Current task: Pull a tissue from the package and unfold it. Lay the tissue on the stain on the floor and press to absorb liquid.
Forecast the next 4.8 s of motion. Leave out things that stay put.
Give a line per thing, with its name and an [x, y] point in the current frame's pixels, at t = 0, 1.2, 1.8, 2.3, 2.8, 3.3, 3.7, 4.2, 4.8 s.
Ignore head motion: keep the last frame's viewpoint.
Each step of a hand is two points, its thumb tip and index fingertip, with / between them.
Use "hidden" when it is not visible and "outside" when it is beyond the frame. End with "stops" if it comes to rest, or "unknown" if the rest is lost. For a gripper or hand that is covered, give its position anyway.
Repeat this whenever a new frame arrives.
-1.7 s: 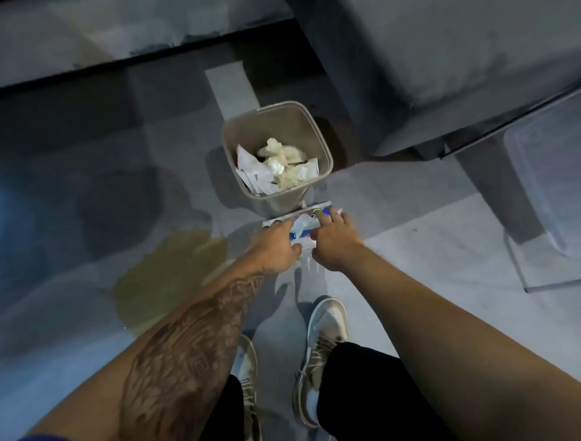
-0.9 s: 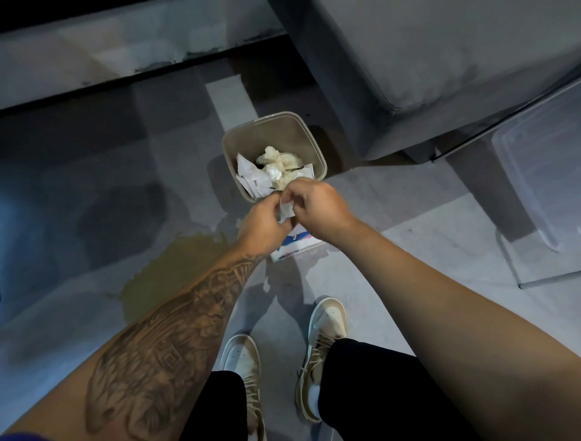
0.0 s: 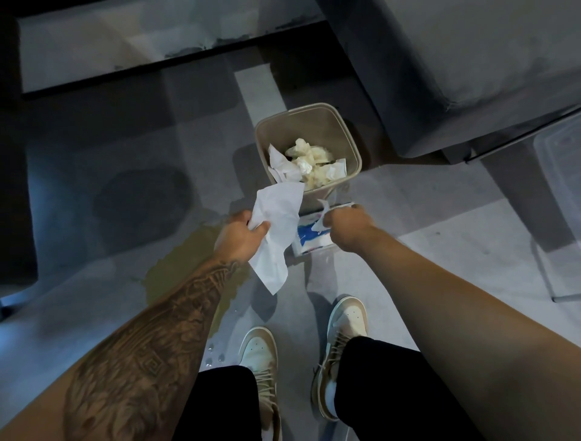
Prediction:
white paper tissues: [275, 232] [124, 287] [82, 289] [107, 273] [149, 312] [165, 317] [182, 318] [185, 308] [186, 308]
left hand: [268, 218]/[256, 218] [64, 320]/[97, 302] outside/[43, 263] [45, 283]/[70, 262] [123, 325]/[129, 317] [135, 337]/[137, 334] [152, 339]/[152, 334] [187, 346]/[185, 320] [187, 346]/[189, 318]
right hand: [335, 228]/[327, 221] [140, 222]/[112, 192] [124, 251]/[97, 228] [98, 248]/[141, 216] [170, 281]/[181, 288] [202, 308]/[200, 308] [219, 308]/[213, 311] [206, 331]/[195, 317] [208, 328]/[198, 313]

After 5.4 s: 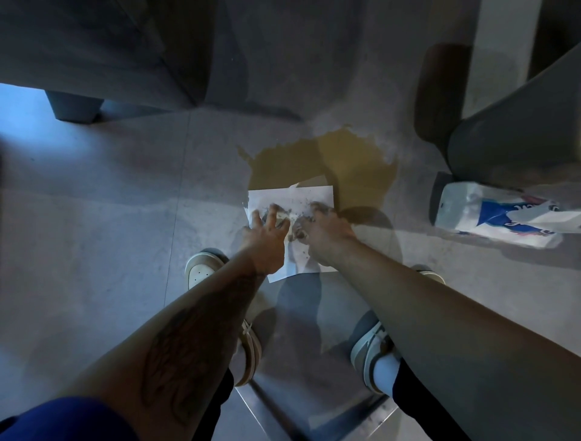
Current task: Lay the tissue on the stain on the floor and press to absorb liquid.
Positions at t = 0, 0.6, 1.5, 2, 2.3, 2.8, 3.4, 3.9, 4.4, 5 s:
white paper tissues: [291, 224] [290, 222] [294, 227] [290, 222] [291, 227] [298, 235] [298, 222] [300, 221] [299, 236] [308, 245]
left hand: [274, 248]/[286, 217] [284, 262]/[295, 229] [283, 246]/[288, 215] [283, 260]/[290, 245] [277, 270]/[285, 252] [278, 253]/[281, 251] [275, 253]/[280, 236] [277, 257]/[279, 236] [277, 240]/[277, 239] [289, 269]/[287, 262]
right hand: [314, 241]/[302, 216] [317, 250]/[303, 223] [322, 234]/[308, 211] [313, 249]/[302, 234] [325, 262]/[310, 240] [320, 243]/[317, 239] [324, 245]/[307, 227] [323, 251]/[316, 225] [323, 239]/[319, 234] [322, 273]/[324, 244]

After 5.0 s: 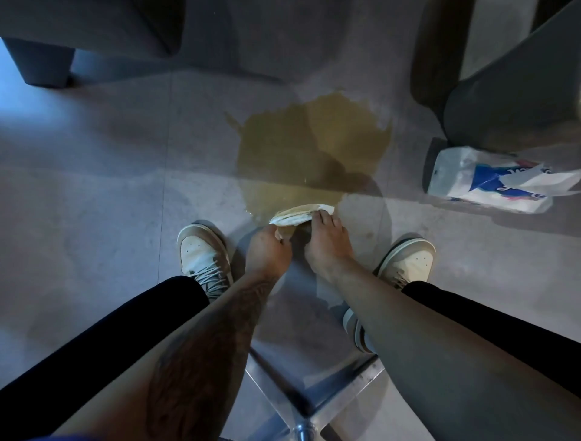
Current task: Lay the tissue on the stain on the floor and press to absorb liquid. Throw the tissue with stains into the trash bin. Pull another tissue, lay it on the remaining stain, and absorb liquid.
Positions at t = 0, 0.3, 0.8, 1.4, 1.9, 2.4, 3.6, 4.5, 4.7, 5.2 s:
white paper tissues: [300, 216] [299, 222] [295, 219] [297, 216] [306, 175] [414, 66] outside stops
white paper tissues: hidden hidden hidden hidden hidden hidden hidden outside outside [458, 161]
left hand: [281, 239]/[279, 233] [284, 243]/[287, 233] [294, 232]/[301, 230] [278, 215]/[285, 206] [304, 177]/[299, 171] [425, 65]/[421, 52] [527, 186]/[521, 184] [580, 190]/[562, 125] outside/[551, 148] [454, 133]/[421, 115]
right hand: [314, 242]/[316, 214] [312, 241]/[317, 219] [298, 232]/[298, 218] [306, 215]/[303, 208] [316, 174]/[315, 172] [451, 67]/[450, 68] [521, 206]/[533, 180] outside outside [532, 204]/[550, 171]

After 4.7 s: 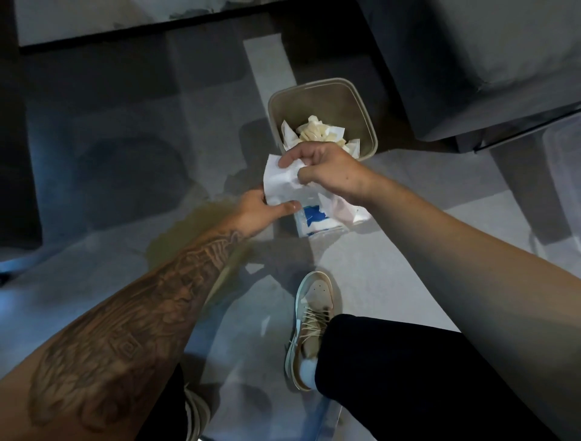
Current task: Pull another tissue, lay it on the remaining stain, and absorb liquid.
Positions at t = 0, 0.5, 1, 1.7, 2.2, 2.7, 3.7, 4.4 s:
white paper tissues: [289, 182] [257, 220] [237, 222] [175, 191] [144, 242] [148, 285] [174, 298] [187, 292]
left hand: [298, 202]/[287, 195] [236, 209]/[224, 205] [225, 219]/[222, 218] [137, 215]/[153, 212] [88, 228]/[113, 227] [118, 284]/[123, 287] [178, 325]/[164, 301] [187, 316]/[176, 280]
right hand: [299, 179]/[281, 166] [326, 221]/[329, 197] [334, 189]/[337, 184] [193, 125]/[196, 117] [157, 187]/[161, 183] [176, 267]/[183, 262] [202, 305]/[195, 284] [207, 296]/[195, 279]

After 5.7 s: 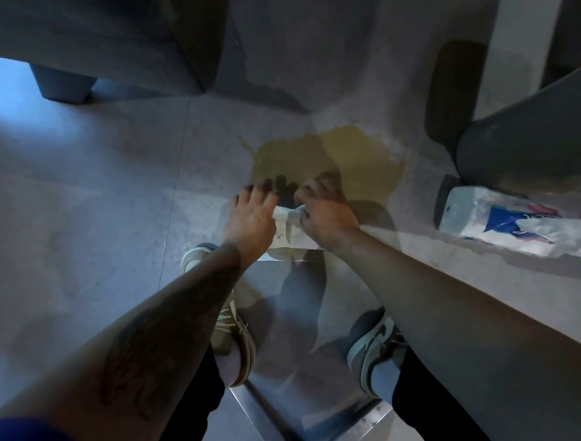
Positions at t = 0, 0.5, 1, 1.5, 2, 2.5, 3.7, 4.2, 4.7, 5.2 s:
white paper tissues: [287, 230] [284, 236] [281, 205] [264, 132] [273, 183] [278, 204] [286, 232] [285, 223] [291, 210] [301, 207]
left hand: [269, 223]/[273, 195] [261, 242]/[272, 218] [255, 208]/[262, 198] [234, 162]/[246, 140] [244, 200]/[253, 194] [246, 220]/[254, 210] [277, 243]/[284, 247] [254, 246]/[242, 201] [249, 247]/[243, 200] [246, 246]/[244, 199]
right hand: [303, 215]/[299, 203] [307, 231]/[296, 216] [302, 205]/[305, 199] [283, 153]/[275, 142] [294, 185]/[287, 184] [306, 209]/[305, 207] [283, 245]/[286, 239] [297, 225]/[292, 218] [295, 224]/[290, 212] [319, 206]/[318, 196]

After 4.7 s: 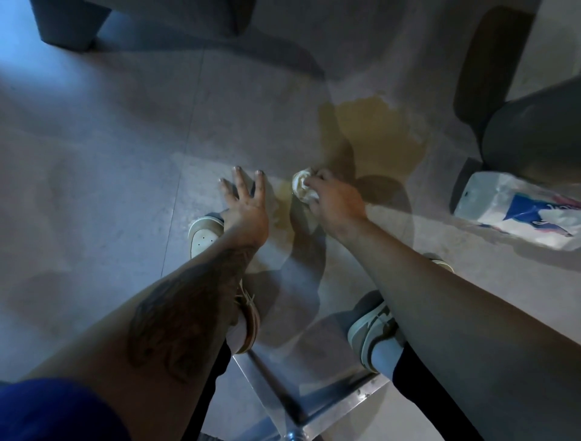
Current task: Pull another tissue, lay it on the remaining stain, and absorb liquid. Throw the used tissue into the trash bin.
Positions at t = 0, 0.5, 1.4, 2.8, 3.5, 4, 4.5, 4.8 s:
white paper tissues: [305, 185] [316, 182] [298, 151] [361, 166] outside outside stops
left hand: [259, 219]/[256, 170] [255, 218]/[256, 169] [261, 218]/[256, 170] [368, 160]/[372, 147] outside outside [516, 221]/[510, 211] [542, 218]/[532, 200]
right hand: [308, 199]/[304, 186] [335, 182]/[335, 172] [303, 150]/[302, 147] [386, 178]/[386, 152] outside outside outside outside

